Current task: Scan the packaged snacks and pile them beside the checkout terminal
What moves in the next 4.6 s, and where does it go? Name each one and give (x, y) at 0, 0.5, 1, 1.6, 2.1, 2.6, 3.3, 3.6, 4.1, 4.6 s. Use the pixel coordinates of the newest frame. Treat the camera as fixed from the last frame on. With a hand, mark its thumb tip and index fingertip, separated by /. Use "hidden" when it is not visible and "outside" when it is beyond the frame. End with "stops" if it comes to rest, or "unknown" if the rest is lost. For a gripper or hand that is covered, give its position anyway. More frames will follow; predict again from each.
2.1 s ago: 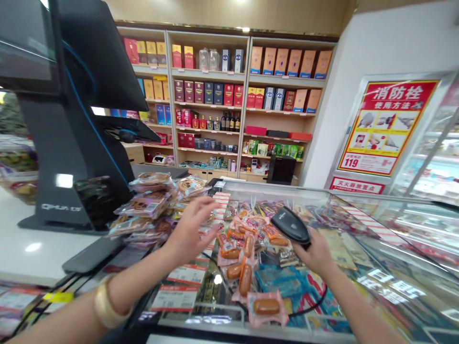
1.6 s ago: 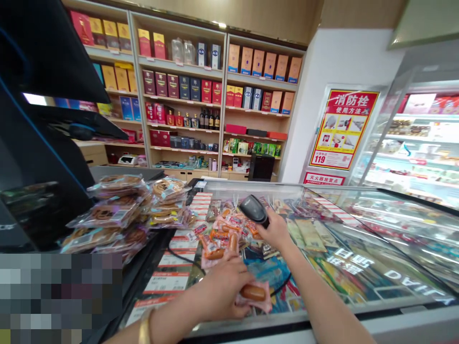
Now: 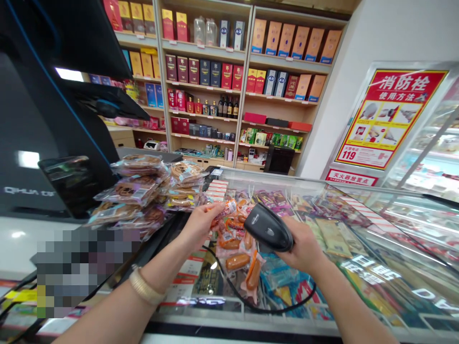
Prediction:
black barcode scanner: (268, 227) (260, 234) (263, 230) (272, 221) (271, 221) (269, 220) (253, 237) (255, 234) (261, 229) (270, 221)
wrapped mini sausage: (222, 211) (213, 209) (208, 206) (189, 221) (172, 234) stops
wrapped mini sausage: hidden hidden hidden (218, 218) (218, 218) (219, 214) (206, 202) (207, 202) (184, 196) (179, 205)
left hand: (227, 205)/(226, 209) (227, 205)/(221, 212) (219, 205)/(216, 209) (183, 222)/(185, 226) (214, 217)/(217, 214) (212, 219)/(220, 205) (212, 196)/(208, 198) (214, 197)/(209, 198) (193, 194)/(188, 186) (180, 215)/(178, 203)
right hand: (272, 240)/(273, 236) (266, 249)/(267, 242) (267, 245)/(265, 238) (278, 235)/(274, 229) (277, 234)/(273, 227) (276, 235)/(271, 227) (261, 253)/(255, 241) (260, 250)/(256, 237) (265, 244)/(264, 238) (275, 236)/(270, 228)

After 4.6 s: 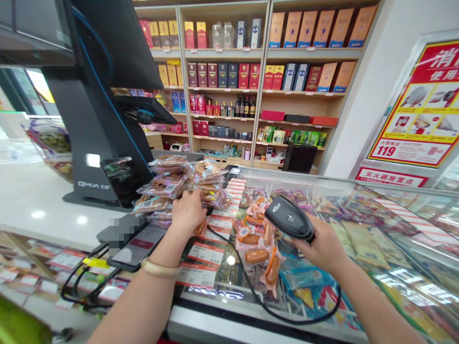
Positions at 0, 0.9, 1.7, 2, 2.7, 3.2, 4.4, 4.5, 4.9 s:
black barcode scanner: (289, 218) (288, 216) (288, 218) (280, 226) (279, 224) (287, 219) (290, 213) stops
wrapped mini sausage: (203, 198) (196, 215) (196, 215) (196, 215) (196, 215) (196, 215) (196, 215) (196, 215) hidden
wrapped mini sausage: (241, 227) (241, 223) (237, 204) (235, 197) (230, 197) hidden (202, 216) stops
wrapped mini sausage: (250, 239) (250, 239) (250, 239) (250, 239) (250, 239) (250, 239) (251, 233) (250, 229) (240, 208)
left hand: (203, 208)/(201, 197) (233, 228)/(244, 224) (239, 206)/(236, 197) (239, 201)/(234, 189) (236, 200)/(228, 186) (202, 197)/(203, 193) (247, 237)/(246, 227) (248, 231)/(246, 222) (243, 209)/(239, 204)
right hand: (295, 233)/(290, 225) (295, 231)/(290, 222) (293, 234)/(288, 223) (287, 242)/(281, 230) (287, 242)/(281, 233) (295, 234)/(290, 228) (296, 229)/(290, 220) stops

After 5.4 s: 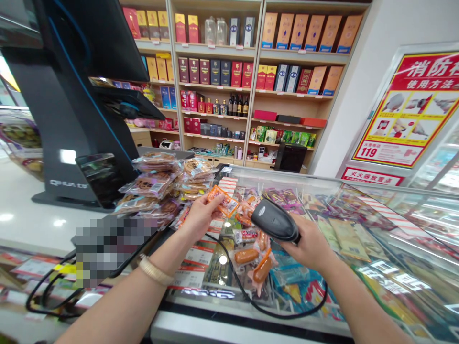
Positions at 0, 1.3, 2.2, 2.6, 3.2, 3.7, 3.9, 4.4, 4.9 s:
black barcode scanner: (275, 221) (275, 221) (276, 216) (275, 216) (276, 217) (275, 219) (275, 220) (267, 228) (265, 226)
wrapped mini sausage: (222, 201) (195, 191) (183, 211) stops
wrapped mini sausage: (247, 235) (247, 235) (247, 235) (247, 233) (241, 227) (217, 208) (217, 208) (225, 203) (227, 203)
left hand: (226, 196)/(224, 199) (194, 186)/(191, 183) (233, 214)/(233, 212) (242, 241)/(242, 234) (239, 233)/(240, 233) (225, 197)/(221, 199) (220, 192)/(223, 196) (221, 192)/(225, 188) (225, 193)/(228, 188)
right hand: (280, 235)/(274, 225) (279, 234)/(274, 223) (281, 231)/(276, 221) (281, 232)/(277, 223) (281, 232)/(277, 224) (279, 234)/(274, 222) (279, 234)/(274, 227) (272, 242)/(267, 232) (272, 241)/(267, 231)

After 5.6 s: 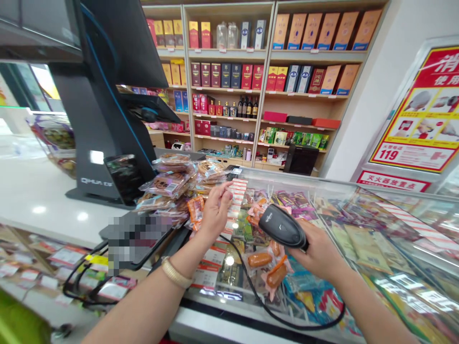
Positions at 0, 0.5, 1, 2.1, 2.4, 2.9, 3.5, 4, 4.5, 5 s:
wrapped mini sausage: (226, 194) hidden hidden (223, 221) stops
wrapped mini sausage: (255, 222) (255, 222) (255, 222) (258, 225) (254, 221) (239, 201) (240, 203) (216, 192) (215, 198) (214, 205)
left hand: (227, 192)/(231, 184) (201, 195)/(201, 175) (217, 198)/(201, 173) (248, 231)/(255, 225) (253, 227)/(253, 224) (245, 200)/(239, 202) (245, 201)/(239, 203) (220, 194)/(222, 192) (202, 195)/(204, 192) (209, 198)/(207, 194)
right hand: (287, 242)/(285, 238) (290, 240)/(285, 228) (291, 238)/(286, 229) (291, 236)/(285, 224) (292, 236)/(286, 224) (289, 242)/(283, 231) (289, 242)/(282, 231) (291, 240)/(286, 230) (293, 238)/(286, 227) (293, 235)/(287, 226)

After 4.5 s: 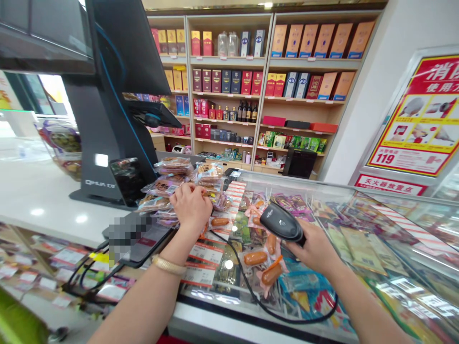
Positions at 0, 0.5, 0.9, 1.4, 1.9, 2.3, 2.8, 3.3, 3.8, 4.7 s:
black barcode scanner: (282, 223) (283, 221) (282, 219) (284, 218) (283, 221) (276, 228) (274, 227) (279, 225) (281, 222) (288, 214)
wrapped mini sausage: (214, 200) (213, 206) (213, 211) (213, 211) hidden hidden hidden hidden hidden hidden
wrapped mini sausage: (255, 258) (255, 258) (255, 258) (253, 240) (234, 208) (235, 206) (237, 207) (225, 198) (222, 202) (216, 208)
left hand: (202, 197)/(204, 193) (209, 200)/(207, 196) (252, 234)/(253, 228) (256, 250)/(262, 245) (246, 206)/(241, 210) (241, 203)/(234, 210) (240, 204)/(234, 211) (228, 197)/(226, 197) (214, 200)/(210, 196) (273, 308)/(284, 286)
right hand: (289, 239)/(282, 228) (288, 236)/(283, 227) (288, 234)/(284, 226) (290, 234)/(286, 226) (289, 236)/(284, 226) (284, 244)/(278, 235) (282, 243)/(275, 230) (286, 240)/(282, 233) (287, 237)/(282, 228) (294, 231)/(289, 222)

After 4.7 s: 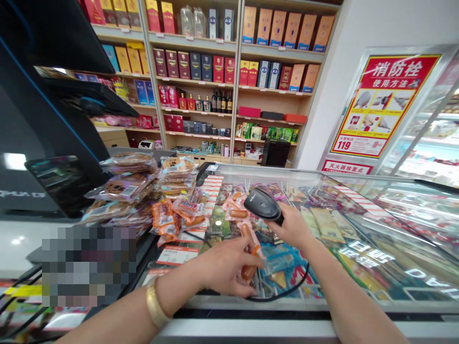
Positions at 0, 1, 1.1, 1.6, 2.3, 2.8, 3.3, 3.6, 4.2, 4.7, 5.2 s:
black barcode scanner: (263, 204) (252, 218) (251, 219) (252, 218) (251, 223) (246, 229) (250, 226) (255, 219) (260, 210) (263, 205) (264, 205)
wrapped mini sausage: (249, 268) (204, 199) (207, 199) (215, 201) (211, 209) (215, 216) (215, 211) (173, 189) (164, 199) (157, 206) (157, 206)
left hand: (251, 299)/(261, 275) (212, 200)/(207, 192) (216, 202)/(209, 193) (223, 206)/(215, 201) (216, 211)/(215, 208) (217, 218)/(218, 216) (219, 213)/(219, 210) (178, 191)/(179, 186) (172, 196)/(174, 187) (238, 242)/(256, 234) (238, 240)/(249, 232)
right hand: (268, 220)/(264, 212) (259, 231)/(254, 222) (258, 233)/(253, 222) (256, 233)/(253, 221) (259, 237)/(256, 230) (254, 244)/(253, 234) (258, 239)/(253, 231) (262, 232)/(257, 225) (267, 224)/(261, 215) (269, 219)/(265, 213) (269, 219)/(265, 213)

